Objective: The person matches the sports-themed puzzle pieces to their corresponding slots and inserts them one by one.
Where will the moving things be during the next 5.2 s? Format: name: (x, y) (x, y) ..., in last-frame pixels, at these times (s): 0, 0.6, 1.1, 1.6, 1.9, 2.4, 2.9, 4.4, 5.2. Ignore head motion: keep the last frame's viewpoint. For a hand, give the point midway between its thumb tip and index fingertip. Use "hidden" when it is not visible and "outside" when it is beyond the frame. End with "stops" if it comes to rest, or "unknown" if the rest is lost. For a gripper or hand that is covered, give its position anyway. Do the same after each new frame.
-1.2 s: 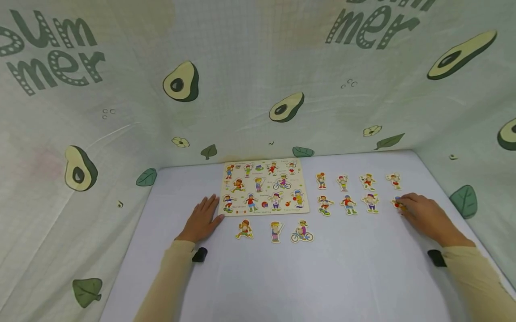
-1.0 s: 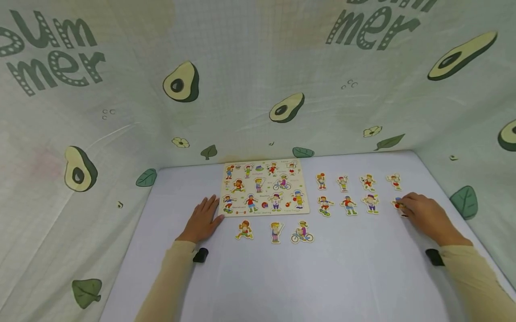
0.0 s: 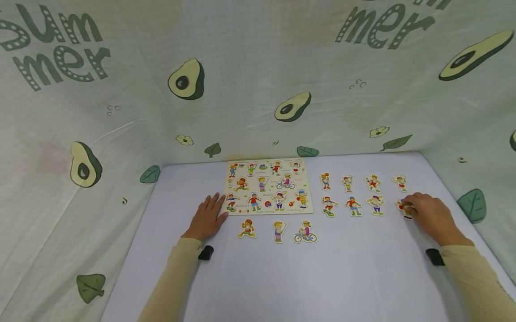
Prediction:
basketball player puzzle piece: (406, 208) (381, 204) (356, 202) (330, 200) (321, 201) (311, 200) (304, 199) stops
right hand: (412, 211) (385, 204) (359, 200) (333, 200) (322, 199) (312, 199) (306, 199) (303, 199) (305, 219)

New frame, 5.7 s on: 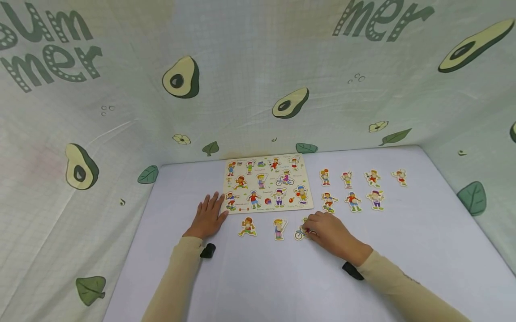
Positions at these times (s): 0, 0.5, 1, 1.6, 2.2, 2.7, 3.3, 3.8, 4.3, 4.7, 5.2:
cyclist puzzle piece: (305, 232) (304, 231) (304, 231) (298, 206) (292, 189) (286, 182) (286, 179) stops
right hand: (308, 236) (307, 234) (306, 232) (301, 207) (295, 190) (292, 183) (290, 178) (288, 175) (287, 177) (283, 179) (283, 180)

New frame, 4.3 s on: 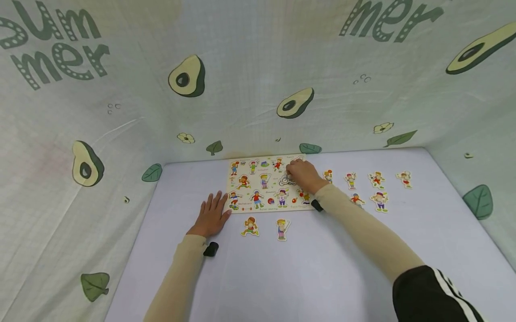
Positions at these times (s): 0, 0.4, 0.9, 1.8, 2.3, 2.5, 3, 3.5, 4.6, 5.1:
baseball player puzzle piece: (282, 230) (282, 230) (282, 230) (282, 230) (282, 230) (281, 230) (280, 220) (275, 201) (266, 182) (265, 180)
right hand: (291, 177) (287, 179) (287, 180) (280, 225) (282, 235) (281, 234) (280, 221) (276, 203) (267, 181) (264, 181)

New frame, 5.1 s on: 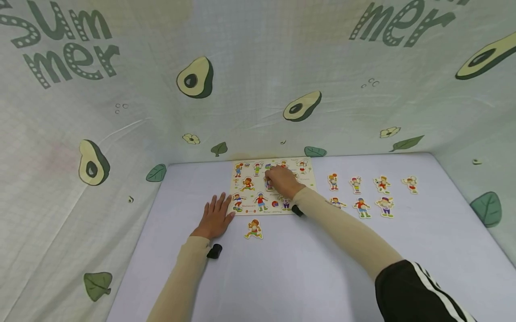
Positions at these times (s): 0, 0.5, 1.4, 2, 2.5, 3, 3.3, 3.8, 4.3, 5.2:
runner puzzle piece: (254, 229) (254, 229) (254, 229) (254, 229) (254, 229) (254, 229) (254, 229) (253, 230) (253, 230) (255, 216)
right hand: (268, 183) (267, 184) (267, 185) (267, 188) (267, 187) (261, 209) (256, 229) (254, 235) (254, 231) (256, 217)

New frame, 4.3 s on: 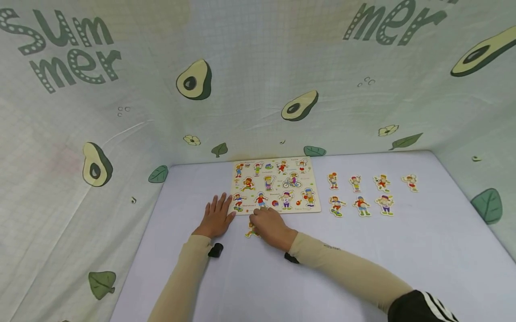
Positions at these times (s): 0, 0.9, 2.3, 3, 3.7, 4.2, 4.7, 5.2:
runner puzzle piece: (253, 229) (255, 216) (249, 187) stops
right hand: (254, 230) (256, 217) (251, 187) (248, 183) (246, 183) (250, 184) (268, 189) (293, 195)

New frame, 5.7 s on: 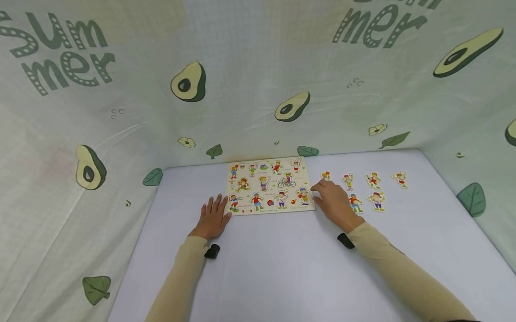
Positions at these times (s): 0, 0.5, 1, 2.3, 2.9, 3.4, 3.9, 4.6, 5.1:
skateboarder puzzle piece: (330, 204) (330, 204) (330, 205) (321, 199) (295, 197) (270, 201) (254, 203) (237, 203) (235, 202)
right hand: (316, 197) (329, 203) (333, 205) (324, 196) (295, 197) (269, 201) (253, 202) (237, 201) (234, 201)

